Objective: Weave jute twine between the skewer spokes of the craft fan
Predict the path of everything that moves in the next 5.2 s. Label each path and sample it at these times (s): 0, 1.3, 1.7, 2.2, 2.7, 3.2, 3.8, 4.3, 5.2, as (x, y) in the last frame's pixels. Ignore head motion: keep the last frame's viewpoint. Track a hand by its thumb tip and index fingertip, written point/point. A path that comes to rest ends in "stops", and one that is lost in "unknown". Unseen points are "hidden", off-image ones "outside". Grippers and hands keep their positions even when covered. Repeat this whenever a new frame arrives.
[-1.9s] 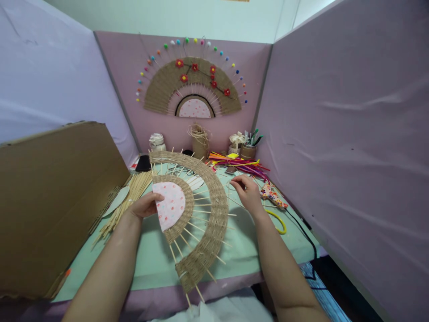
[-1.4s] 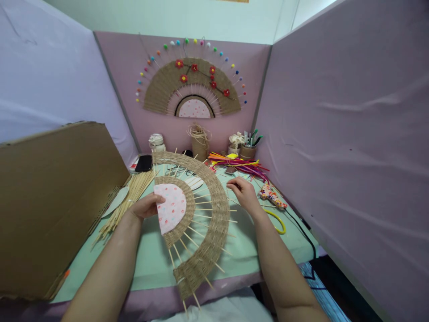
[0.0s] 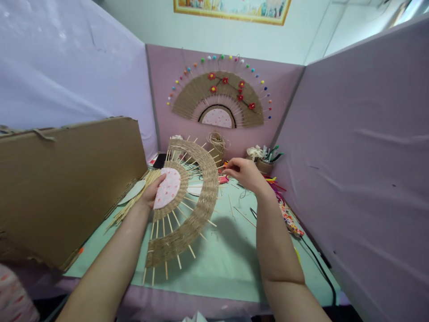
half-woven jute craft fan: (186, 195) (186, 196) (187, 197) (187, 198) (189, 202) (190, 203) (192, 205) (196, 216) (198, 222)
strand of jute twine: (225, 172) (224, 173) (225, 173) (226, 172) (226, 173) (227, 173) (229, 172) (231, 173) (234, 174)
left hand: (168, 176)/(177, 177) (169, 177)/(178, 178) (169, 179)/(178, 178) (170, 180)/(179, 180) (173, 181)/(181, 183) (173, 182)/(182, 184) (176, 185)/(184, 186) (184, 190)/(188, 192) (186, 193)/(191, 194)
right hand: (224, 170)/(226, 172) (225, 171)/(225, 174) (223, 171)/(225, 176) (227, 168)/(229, 170) (228, 172)/(228, 173) (227, 171)/(228, 173) (228, 169)/(231, 172) (230, 171)/(231, 172) (232, 172)/(232, 173)

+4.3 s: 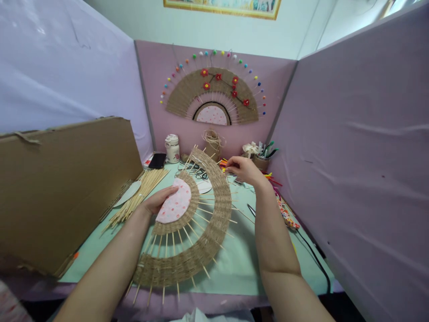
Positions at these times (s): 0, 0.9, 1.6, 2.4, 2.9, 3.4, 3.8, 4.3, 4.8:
half-woven jute craft fan: (193, 215) (196, 221) (195, 219) (198, 225) (201, 230) (204, 236) (204, 238) (206, 241) (206, 244)
left hand: (180, 190)/(184, 191) (182, 193)/(187, 194) (180, 192)/(187, 192) (185, 197)/(188, 200) (189, 202)/(191, 204) (191, 207)/(195, 209) (192, 207)/(195, 209) (195, 211)/(199, 213) (203, 204)/(208, 197)

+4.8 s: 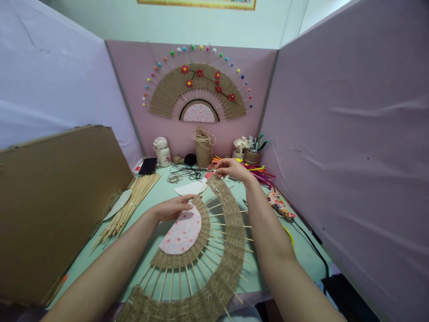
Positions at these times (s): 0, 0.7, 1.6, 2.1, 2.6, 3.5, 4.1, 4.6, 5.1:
half-woven jute craft fan: (202, 248) (203, 248) (203, 250) (205, 251) (207, 251) (205, 251) (197, 252) (188, 253) (182, 255)
strand of jute twine: (216, 171) (217, 167) (219, 168) (220, 169) (221, 168) (221, 170) (216, 170) (217, 154) (215, 133)
left hand: (196, 207)/(202, 199) (222, 172)/(217, 176) (220, 173)/(217, 177) (225, 174)/(222, 177) (229, 176)/(226, 175) (225, 170)/(223, 172) unknown
right hand: (215, 171)/(216, 170) (217, 168)/(216, 165) (220, 168)/(219, 166) (218, 168)/(217, 165) (219, 168)/(219, 164) (223, 172)/(220, 167) (218, 174)/(216, 173) (227, 137)/(225, 146) (236, 77)/(232, 92)

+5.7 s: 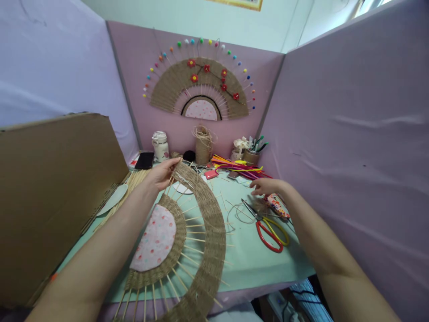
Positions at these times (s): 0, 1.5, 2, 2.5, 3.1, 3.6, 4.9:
half-woven jute craft fan: (181, 255) (174, 254) (174, 256) (173, 256) (173, 253) stops
strand of jute twine: (238, 209) (230, 186) (231, 179) (259, 153) (185, 174) (189, 171) (207, 175)
left hand: (181, 161)/(183, 161) (173, 169)/(174, 168) (173, 171)/(173, 171) (172, 171)/(172, 170) (174, 169)/(173, 169) (175, 169)/(174, 170) (172, 168)/(171, 168)
right hand: (250, 194)/(248, 188) (235, 139)/(231, 143) (240, 84)/(241, 82) (284, 11)/(273, 17) (185, 163)/(183, 169) (186, 167)/(185, 164) (206, 170)/(202, 168)

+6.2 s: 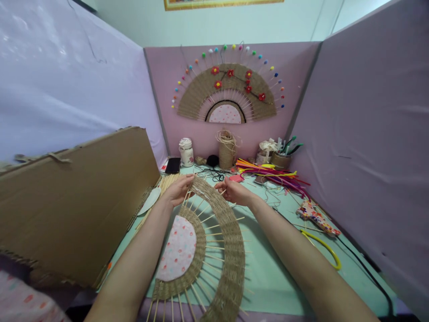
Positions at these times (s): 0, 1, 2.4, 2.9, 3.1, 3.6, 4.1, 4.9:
half-woven jute craft fan: (203, 257) (203, 255) (194, 241) (193, 240) (191, 239) (192, 238) (196, 223) (208, 224)
strand of jute twine: (221, 191) (220, 188) (218, 191) (218, 193) (220, 191) (219, 199) (225, 191) (232, 193)
left hand: (196, 178)/(195, 176) (198, 195)/(200, 193) (180, 186)/(183, 183) (179, 186)/(180, 181) (177, 185)/(178, 180) (174, 185)/(175, 179) (178, 176)/(182, 174) (184, 182)/(188, 180)
right hand: (222, 175)/(216, 188) (218, 187)/(218, 190) (219, 190)/(216, 192) (220, 192)/(217, 195) (222, 191)/(219, 193) (222, 199)/(218, 199) (227, 194)/(224, 191) (234, 193)/(231, 195)

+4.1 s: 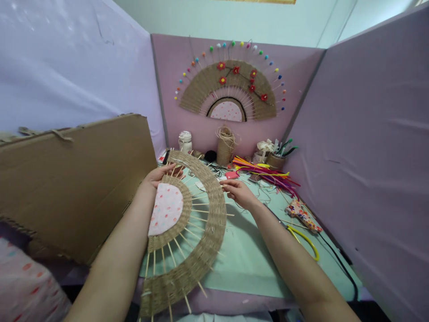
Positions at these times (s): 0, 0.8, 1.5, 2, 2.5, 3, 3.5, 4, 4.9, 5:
half-woven jute craft fan: (190, 213) (202, 216) (200, 216) (200, 214) (199, 209) (201, 207) (203, 209) (212, 209) (215, 192) (216, 192)
strand of jute twine: (221, 184) (231, 188) (236, 188) (238, 187) (242, 187) (242, 188) (243, 190) (277, 202) stops
left hand: (176, 167)/(180, 165) (181, 174)/(185, 172) (178, 172)/(183, 170) (178, 171)/(182, 171) (174, 170)/(179, 168) (175, 170)/(178, 168) (177, 170)/(180, 169) (186, 176)/(189, 177) (195, 185)/(199, 181) (195, 185)/(199, 180)
right hand: (222, 188)/(219, 185) (229, 188)/(226, 189) (230, 189)/(228, 189) (231, 188)/(229, 188) (231, 187)/(231, 188) (231, 185)/(232, 187) (229, 185)/(235, 190) (231, 187)/(235, 191) (249, 168)/(243, 179) (250, 167)/(242, 177)

